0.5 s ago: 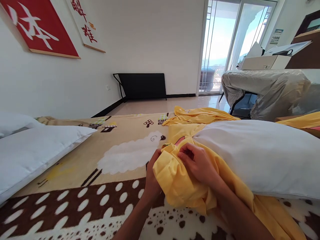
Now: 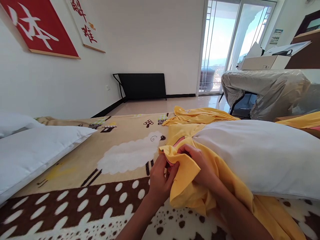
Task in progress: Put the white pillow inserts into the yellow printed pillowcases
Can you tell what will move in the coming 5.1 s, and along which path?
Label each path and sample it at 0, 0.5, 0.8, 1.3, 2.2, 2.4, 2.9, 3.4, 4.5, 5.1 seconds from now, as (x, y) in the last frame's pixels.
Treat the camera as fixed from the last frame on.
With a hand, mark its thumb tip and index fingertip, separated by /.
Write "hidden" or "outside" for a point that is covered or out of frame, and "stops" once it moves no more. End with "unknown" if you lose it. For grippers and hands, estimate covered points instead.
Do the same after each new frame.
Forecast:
yellow printed pillowcase: (200, 183) (201, 183) (201, 186) (199, 185) (209, 162) (211, 162) (212, 162) (200, 183) (212, 162) (212, 162)
left hand: (176, 163)/(175, 164) (168, 165)/(168, 167) (171, 165)/(170, 161) (175, 162)/(169, 156) (175, 164)/(171, 161) (178, 165)/(176, 159) (171, 160)/(172, 159) (169, 157)/(169, 159) (175, 161)/(175, 162) (172, 160)/(170, 162)
right hand: (176, 159)/(179, 159) (183, 152)/(185, 156) (178, 161)/(181, 164) (183, 152)/(185, 157) (178, 164)/(179, 167) (178, 162)/(181, 166) (178, 162)/(178, 165) (184, 158)/(187, 161) (180, 164)/(180, 167) (183, 165)/(182, 164)

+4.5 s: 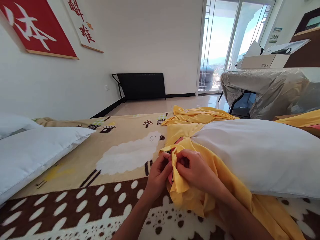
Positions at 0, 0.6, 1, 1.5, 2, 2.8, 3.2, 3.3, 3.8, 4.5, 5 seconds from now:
yellow printed pillowcase: (210, 162) (210, 161) (209, 161) (208, 161) (210, 160) (204, 160) (205, 164) (204, 163) (201, 165) (177, 180) (168, 188)
left hand: (172, 161)/(173, 163) (170, 160)/(167, 162) (178, 173)/(177, 161) (170, 163)/(172, 164) (182, 176)/(179, 186) unknown
right hand: (178, 164)/(178, 167) (180, 165)/(180, 164) (178, 162)/(177, 162) (174, 164)/(176, 165) (178, 161)/(174, 166) (164, 171)/(164, 171) (167, 165)/(166, 171) (166, 167)/(165, 170) (162, 173)/(160, 176) (188, 170)/(196, 177) (192, 211)/(182, 193)

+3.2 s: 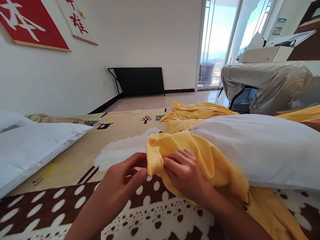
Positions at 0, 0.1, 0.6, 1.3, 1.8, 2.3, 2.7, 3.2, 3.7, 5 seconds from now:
yellow printed pillowcase: (205, 160) (204, 160) (200, 162) (176, 177) (167, 184) (141, 194) (165, 161) (172, 157) (173, 156) (174, 154)
white pillow insert: (265, 150) (265, 150) (265, 150) (265, 150) (265, 150) (265, 150) (244, 158) (244, 165) stops
left hand: (147, 176)/(154, 165) (155, 189)/(154, 176) (159, 156)/(151, 165) (123, 141)/(125, 136) (115, 155)/(119, 149) unknown
right hand: (166, 162)/(164, 168) (165, 163)/(163, 167) (161, 170)/(158, 172) (187, 167)/(195, 174) (192, 208)/(181, 190) (165, 201)/(160, 197) (168, 158)/(170, 156) (181, 150)/(177, 145) (190, 159)/(186, 152) (190, 160)/(185, 152)

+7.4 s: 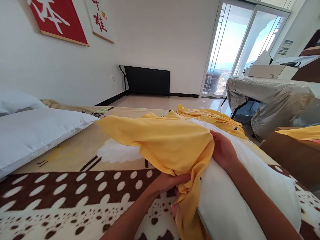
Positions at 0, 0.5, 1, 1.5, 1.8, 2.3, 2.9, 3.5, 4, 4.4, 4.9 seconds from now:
yellow printed pillowcase: (175, 147) (171, 150) (184, 131) (170, 143) (162, 147) (159, 152) (149, 163) (145, 171) (132, 186) (145, 187) (146, 185)
white pillow insert: (235, 183) (237, 183) (255, 188) (246, 152) (254, 167) (265, 174) (253, 189) (256, 195) hidden (260, 227) (249, 206)
right hand: (209, 132)/(208, 135) (206, 142)/(209, 134) (232, 114)/(229, 111) (220, 169)/(214, 168) (219, 192)/(212, 192) (233, 200)/(218, 195) (202, 133)/(192, 130) (203, 143)/(193, 133) (188, 156)/(187, 160) (187, 166)/(171, 152) (185, 133)/(180, 137)

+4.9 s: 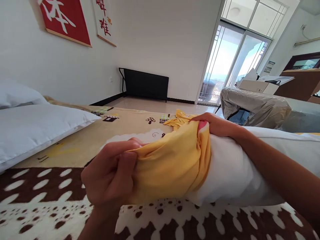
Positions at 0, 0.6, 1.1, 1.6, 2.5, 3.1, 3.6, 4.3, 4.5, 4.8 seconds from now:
yellow printed pillowcase: (170, 163) (171, 161) (165, 153) (177, 164) (174, 164) (173, 159) (173, 145) (158, 154) (155, 148) (166, 159)
white pillow insert: (242, 170) (250, 171) (254, 170) (270, 175) (274, 171) (256, 170) (244, 164) (227, 165) (220, 162) (221, 161)
left hand: (134, 151)/(138, 148) (152, 152)/(147, 140) (137, 149)/(129, 144) (125, 142)/(123, 152) unknown
right hand: (194, 130)/(189, 133) (202, 135)/(193, 126) (212, 117)/(208, 112) (211, 151)/(208, 144) (208, 161)/(204, 149) (205, 132)/(199, 133) (231, 123)/(226, 117) (140, 127)/(141, 127) (140, 130)/(146, 131) (131, 143)/(137, 143)

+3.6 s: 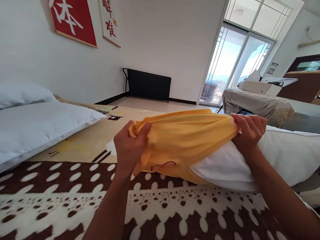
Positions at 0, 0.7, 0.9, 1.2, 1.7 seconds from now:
yellow printed pillowcase: (178, 141) (164, 149) (162, 143) (171, 154) (167, 142)
white pillow insert: (245, 159) (228, 159) (222, 156) (223, 155) (230, 152)
left hand: (150, 126)/(140, 135) (127, 125)/(127, 124) (126, 125)/(126, 123) (137, 129)/(144, 125) (131, 135)/(129, 135)
right hand: (233, 121)/(228, 116) (147, 123)/(148, 124) (147, 126)/(153, 127) (139, 139)/(144, 139) (170, 111)/(175, 119)

